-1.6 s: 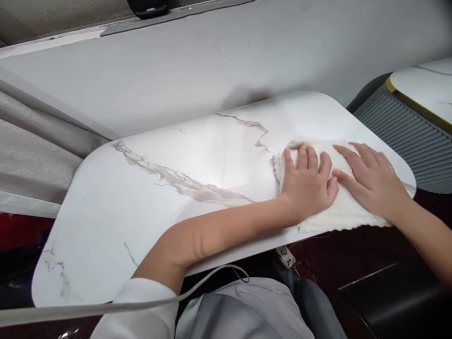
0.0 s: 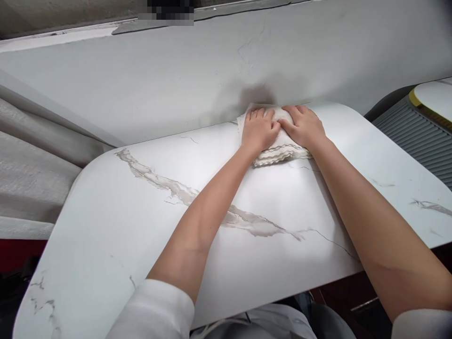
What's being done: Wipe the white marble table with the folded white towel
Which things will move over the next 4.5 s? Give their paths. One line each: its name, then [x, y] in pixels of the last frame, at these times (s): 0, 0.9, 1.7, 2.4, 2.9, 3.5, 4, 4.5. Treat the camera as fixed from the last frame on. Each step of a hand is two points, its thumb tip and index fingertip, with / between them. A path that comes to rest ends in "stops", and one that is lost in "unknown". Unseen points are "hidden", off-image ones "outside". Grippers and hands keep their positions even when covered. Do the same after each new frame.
folded white towel: [276, 136] [259, 146] [279, 251] [239, 240] [232, 155] [216, 142] [200, 160] [216, 232]
left hand: [274, 121]/[274, 116] [255, 131]/[252, 122] [283, 242]/[275, 208] [236, 227]/[235, 200] [225, 144]/[227, 134] [209, 127]/[213, 120] [192, 146]/[195, 135] [211, 219]/[211, 194]
right hand: [279, 118]/[281, 110] [260, 128]/[261, 118] [285, 237]/[291, 203] [241, 221]/[242, 192] [231, 141]/[231, 128] [213, 122]/[221, 117] [199, 145]/[203, 131] [217, 217]/[222, 187]

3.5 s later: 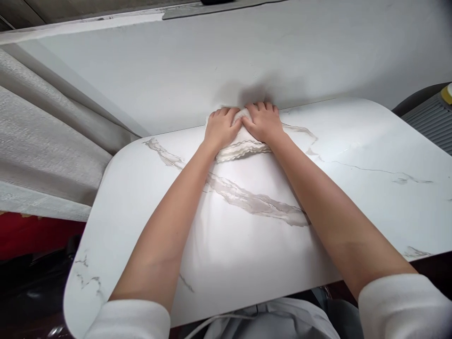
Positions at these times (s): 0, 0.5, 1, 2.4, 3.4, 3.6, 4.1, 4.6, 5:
folded white towel: [240, 135] [226, 151] [249, 220] [215, 163] [193, 145] [189, 152] [192, 215] [168, 307] [153, 265]
left hand: [237, 118]/[239, 113] [221, 137]/[222, 126] [248, 207]/[245, 184] [209, 150]/[213, 141] [186, 131]/[191, 123] [182, 139]/[187, 131] [182, 203]/[188, 184] [158, 289]/[169, 251] [140, 246]/[153, 220]
right hand: [240, 114]/[245, 110] [228, 136]/[230, 122] [254, 205]/[254, 177] [216, 152]/[218, 136] [193, 130]/[198, 121] [190, 139]/[194, 127] [191, 205]/[197, 176] [164, 304]/[163, 251] [145, 262]/[148, 218]

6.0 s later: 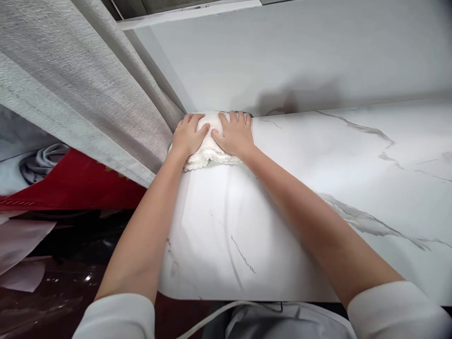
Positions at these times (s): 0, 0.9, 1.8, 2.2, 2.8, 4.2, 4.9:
folded white towel: [210, 142] [194, 155] [189, 257] [190, 254] [211, 164] [247, 208] [303, 256]
left hand: [205, 125]/[205, 116] [190, 140]/[190, 130] [177, 234]/[177, 208] [179, 230]/[177, 205] [200, 148]/[198, 139] [241, 195]/[233, 173] [292, 236]/[280, 204]
right hand: [214, 129]/[221, 117] [196, 147]/[205, 129] [190, 253]/[195, 208] [190, 247]/[192, 206] [214, 151]/[209, 138] [253, 201]/[251, 172] [306, 246]/[293, 206]

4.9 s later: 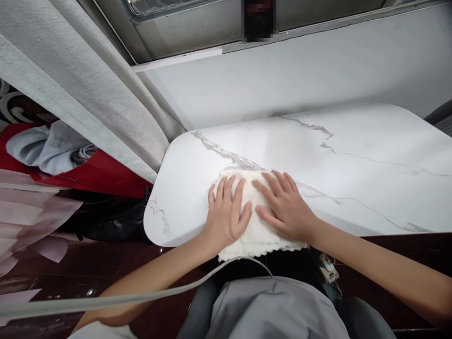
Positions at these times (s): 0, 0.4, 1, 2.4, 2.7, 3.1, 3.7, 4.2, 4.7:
folded white towel: [256, 215] [246, 168] [247, 137] [274, 167] [284, 198] [323, 224] [319, 175] [307, 139] [311, 128]
left hand: [247, 200]/[242, 181] [241, 157]/[240, 145] [243, 124]/[243, 117] [266, 154]/[264, 143] [279, 184]/[273, 167] [322, 215]/[311, 188] [320, 162]/[317, 149] [305, 127]/[304, 120] [311, 114]/[311, 109]
right hand: [256, 206]/[252, 182] [248, 162]/[248, 146] [250, 126]/[249, 117] [277, 158]/[275, 144] [291, 189]/[287, 167] [328, 214]/[319, 183] [324, 162]/[319, 145] [311, 123]/[305, 118] [316, 110]/[312, 106]

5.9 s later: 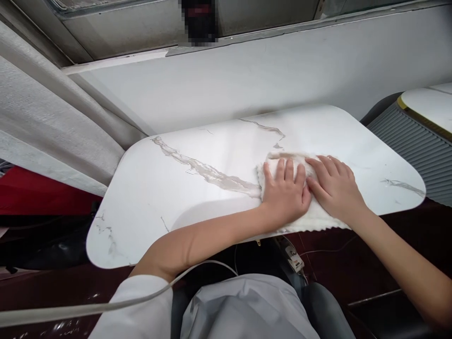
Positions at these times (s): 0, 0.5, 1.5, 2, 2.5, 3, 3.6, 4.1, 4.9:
folded white towel: [304, 195] [344, 201] [311, 129] [316, 121] [334, 127] [379, 176] [395, 205] [386, 185] [324, 127]
left hand: [308, 186]/[301, 166] [351, 194]/[341, 171] [313, 116]/[309, 114] [321, 105]/[317, 105] [338, 119]/[334, 114] [387, 162]/[375, 148] [409, 199]/[395, 175] [395, 174]/[385, 159] [325, 116]/[324, 114]
right hand: [310, 177]/[304, 160] [351, 183]/[341, 167] [312, 114]/[310, 109] [317, 106]/[316, 100] [336, 115]/[334, 107] [383, 157]/[377, 144] [404, 189]/[397, 164] [391, 164]/[380, 150] [326, 110]/[326, 106]

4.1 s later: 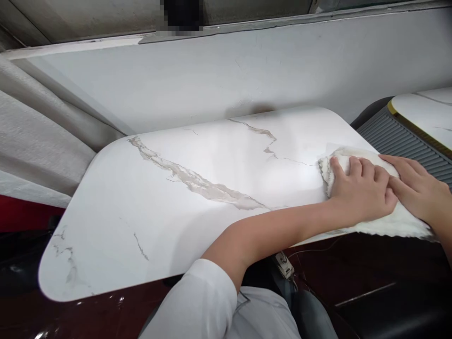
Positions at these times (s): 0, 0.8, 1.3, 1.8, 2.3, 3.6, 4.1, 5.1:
folded white towel: [377, 195] [316, 131] [300, 127] [308, 158] [318, 215] [245, 143] [237, 135] [232, 196]
left hand: [388, 185]/[377, 167] [318, 119]/[316, 117] [301, 116]/[298, 111] [310, 150]/[304, 136] [319, 213]/[311, 186] [239, 130]/[242, 122] [231, 121]/[234, 114] [229, 185]/[229, 167]
right hand: [382, 173]/[371, 157] [319, 113]/[318, 108] [302, 110]/[300, 104] [310, 140]/[307, 130] [319, 197]/[317, 176] [245, 127]/[247, 119] [236, 114]/[241, 112] [235, 182]/[240, 163]

